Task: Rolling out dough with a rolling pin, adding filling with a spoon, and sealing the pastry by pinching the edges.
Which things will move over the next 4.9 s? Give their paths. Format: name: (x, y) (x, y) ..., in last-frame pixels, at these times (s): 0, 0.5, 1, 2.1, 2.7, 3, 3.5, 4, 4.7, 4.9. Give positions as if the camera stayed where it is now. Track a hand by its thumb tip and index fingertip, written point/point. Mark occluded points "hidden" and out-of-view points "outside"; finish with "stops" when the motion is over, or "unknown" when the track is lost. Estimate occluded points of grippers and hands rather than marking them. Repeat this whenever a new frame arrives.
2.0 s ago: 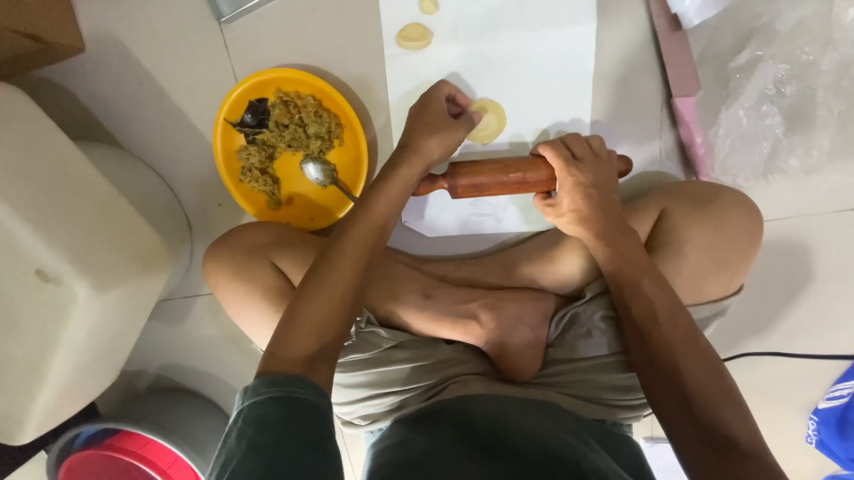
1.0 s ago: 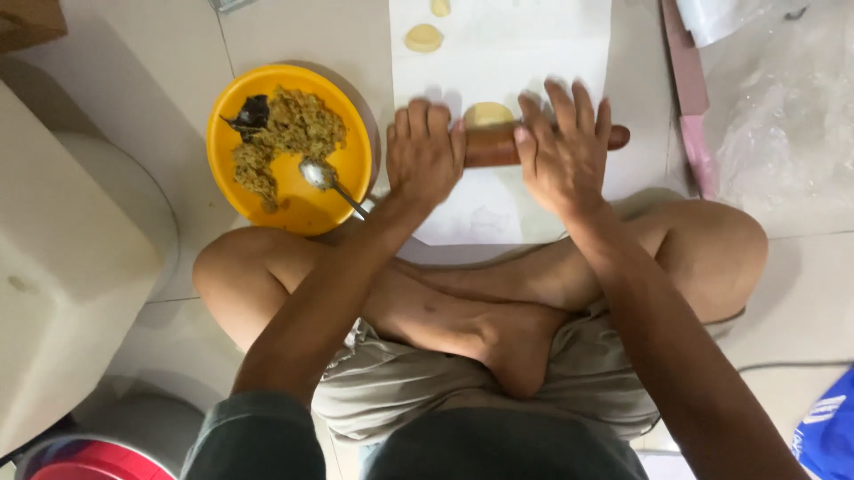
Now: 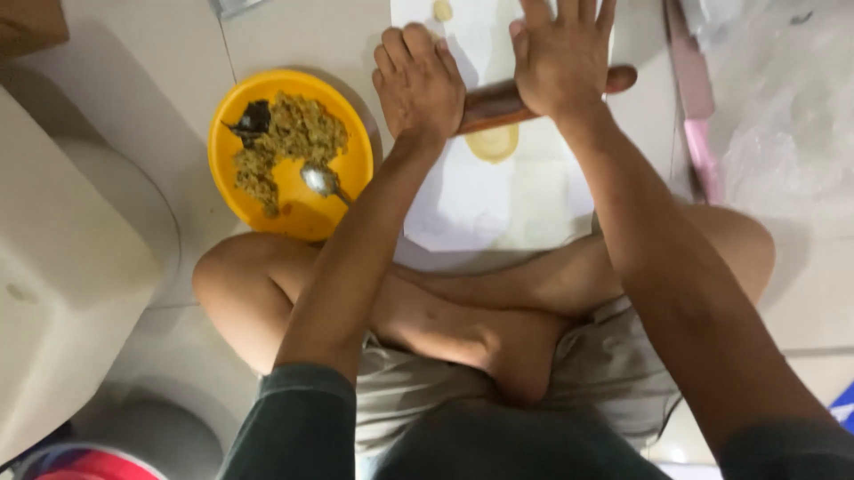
wooden rolling pin: (515, 100) (519, 163) (530, 198) (529, 194) (508, 106) (513, 132) (513, 148) (523, 140) (496, 158) (477, 168)
round dough wrapper: (492, 137) (492, 137) (500, 145) (508, 119) (494, 120) stops
left hand: (437, 46)/(425, 43) (462, 153)/(445, 131) (491, 125)/(503, 113) (505, 94)/(502, 94) (457, 47)/(442, 51) (464, 122)/(447, 89) (475, 171)/(459, 127) (529, 59)/(532, 22) (468, 128)/(472, 70) (438, 170)/(442, 118)
right hand: (517, 24)/outside (521, 187)/(526, 141) (545, 210)/(526, 181) (544, 204)/(526, 180) (498, 103)/(501, 84) (517, 127)/(517, 83) (517, 173)/(512, 126) (532, 172)/(555, 143) (497, 212)/(474, 157) (502, 205)/(493, 158)

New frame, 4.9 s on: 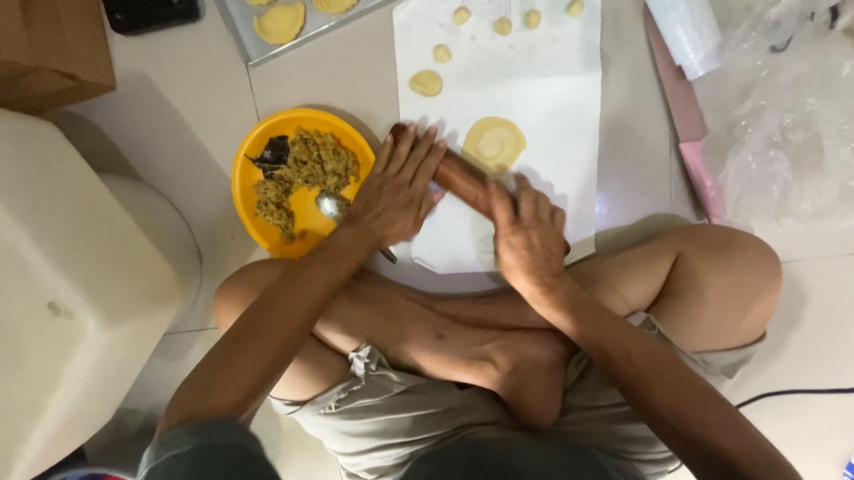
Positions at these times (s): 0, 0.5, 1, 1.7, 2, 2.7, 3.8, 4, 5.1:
wooden rolling pin: (478, 189) (495, 147) (498, 164) (515, 180) (499, 143) (480, 98) (508, 117) (509, 117) (516, 159)
left hand: (441, 192)/(443, 144) (450, 144)/(440, 103) (471, 208)/(457, 160) (469, 221)/(460, 185) (456, 177)/(425, 140) (462, 133)/(436, 97) (487, 76)/(469, 60) (483, 83)/(467, 68) (488, 120)/(485, 72)
right hand: (504, 224)/(493, 179) (499, 138)/(499, 92) (519, 170)/(505, 137) (536, 188)/(523, 156) (505, 150)/(495, 99) (474, 41)/(476, 46) (527, 67)/(544, 33) (524, 69)/(540, 47) (520, 194)/(528, 139)

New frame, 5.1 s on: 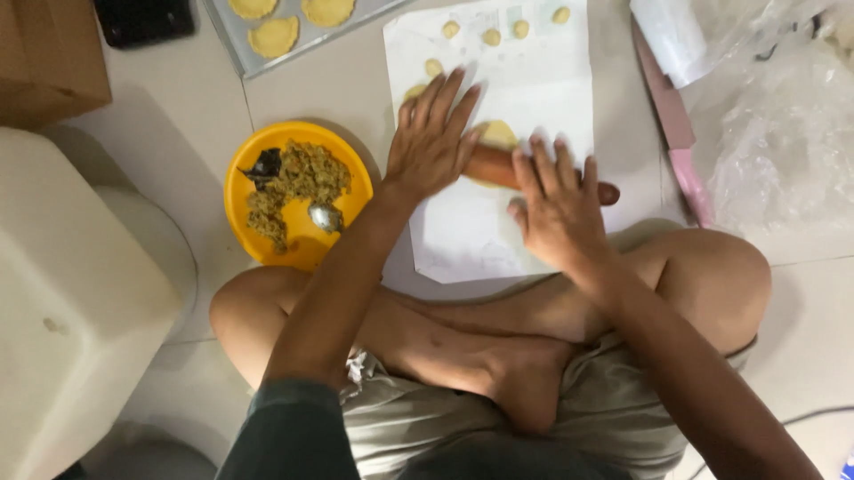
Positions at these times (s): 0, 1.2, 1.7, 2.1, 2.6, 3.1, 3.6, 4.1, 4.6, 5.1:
wooden rolling pin: (507, 169) (502, 167) (532, 205) (555, 223) (499, 155) (519, 173) (538, 220) (554, 225) stops
round dough wrapper: (488, 152) (488, 152) (488, 152) (488, 152) (488, 152) (488, 152) (488, 152) (481, 158) (475, 162) (465, 175)
yellow bowl of filling: (299, 196) (299, 196) (299, 196) (299, 196) (299, 196) (299, 196) (295, 199) (360, 178) stops
metal spoon: (336, 227) (336, 227) (336, 227) (336, 227) (336, 227) (336, 227) (336, 227) (376, 233) (338, 261) (338, 261)
left hand: (479, 131)/(475, 85) (491, 259)/(474, 197) (496, 257)/(468, 216) (521, 288)/(506, 226) (473, 187)/(441, 155) (515, 241)/(496, 192) (357, 188)/(361, 186) (427, 193)/(435, 201) (448, 186)/(445, 184) (431, 174)/(442, 166)
right hand: (513, 204)/(519, 150) (549, 199)/(523, 139) (554, 193)/(540, 173) (562, 230)/(545, 195) (525, 168)/(497, 144) (535, 175)/(520, 132) (566, 160)/(577, 159) (504, 123)/(497, 115) (499, 131)/(498, 133) (490, 156)/(491, 155)

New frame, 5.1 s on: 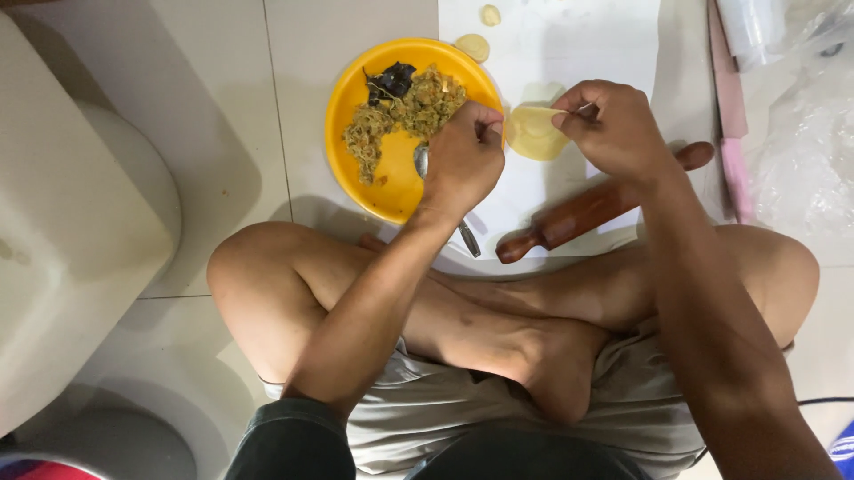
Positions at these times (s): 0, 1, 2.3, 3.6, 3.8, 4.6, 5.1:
round dough wrapper: (538, 131) (546, 135) (439, 119) (274, 82) (279, 84) (328, 84) (278, 87)
metal spoon: (444, 200) (444, 200) (444, 200) (464, 144) (463, 146) (442, 146) (464, 143)
left hand: (492, 128)/(501, 121) (457, 124)/(521, 123) (350, 73)/(495, 27) (195, 50)/(252, 7) (207, 55)/(270, 13) (235, 45)/outside (214, 49)/(283, 11)
right hand: (557, 116)/(556, 116) (585, 109)/(594, 92) (572, 86)/(550, 79) (508, 177)/(491, 143) (501, 186)/(490, 145) (489, 181)/(463, 146) (518, 180)/(491, 144)

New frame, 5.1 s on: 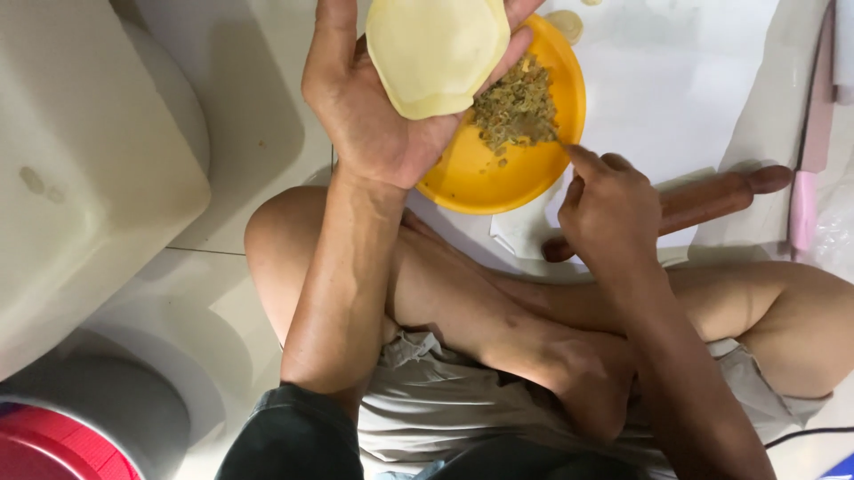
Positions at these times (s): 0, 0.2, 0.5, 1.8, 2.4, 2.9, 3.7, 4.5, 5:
round dough wrapper: (436, 48) (442, 48) (438, 50) (436, 45) (439, 45) (511, 86) (534, 101) (543, 117) (448, 42)
metal spoon: (556, 139) (557, 127) (528, 153) (513, 141) (581, 145) (580, 99) (650, 83) (606, 69) (591, 107)
left hand: outside outside outside outside outside (485, 36)/outside (503, 66)/(597, 8) (513, 54)/(622, 39) outside
right hand: (587, 184)/(565, 140) (584, 173)/(562, 128) (557, 188)/(535, 154) (539, 149)/(525, 145) (613, 172)/(596, 158) (597, 134)/(595, 127) (569, 151)/(594, 141) (551, 119)/(568, 114) (608, 160)/(601, 122)

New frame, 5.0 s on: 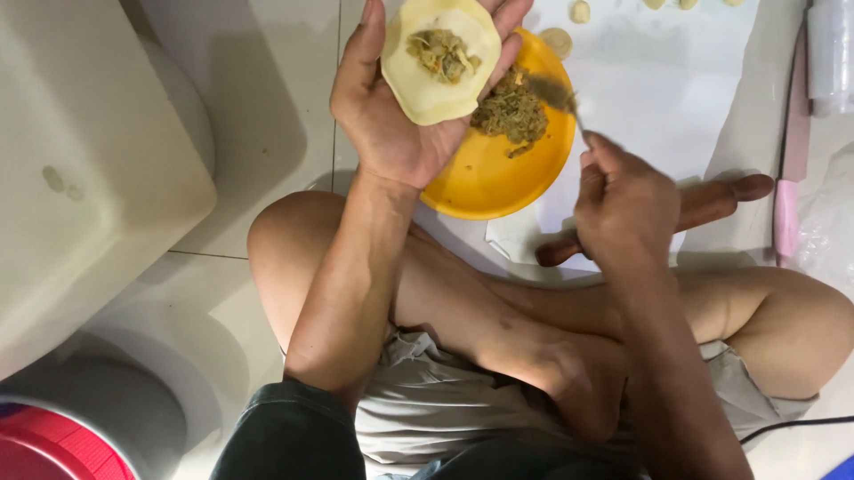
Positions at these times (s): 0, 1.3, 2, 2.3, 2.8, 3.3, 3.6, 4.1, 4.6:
round dough wrapper: (440, 57) (461, 68) (462, 71) (459, 68) (484, 85) (497, 90) (492, 89) (505, 99) (497, 98)
metal spoon: (576, 117) (556, 165) (546, 150) (547, 156) (620, 107) (553, 108) (562, 95) (570, 123) (586, 111)
left hand: (376, 7)/outside (397, 9)/(525, 6) (399, 8)/(526, 8) (400, 13)/(517, 7) (453, 44)/outside (493, 60)/(530, 4) (506, 88)/(530, 6) (483, 109)/(556, 16) (474, 96)/(531, 1)
right hand: (595, 168)/(588, 132) (576, 181)/(573, 180) (561, 148)/(565, 148) (564, 157)/(567, 161) (660, 132)/(646, 128) (587, 142)/(572, 120) (593, 153)/(591, 123) (603, 155)/(605, 131) (622, 155)/(623, 132)

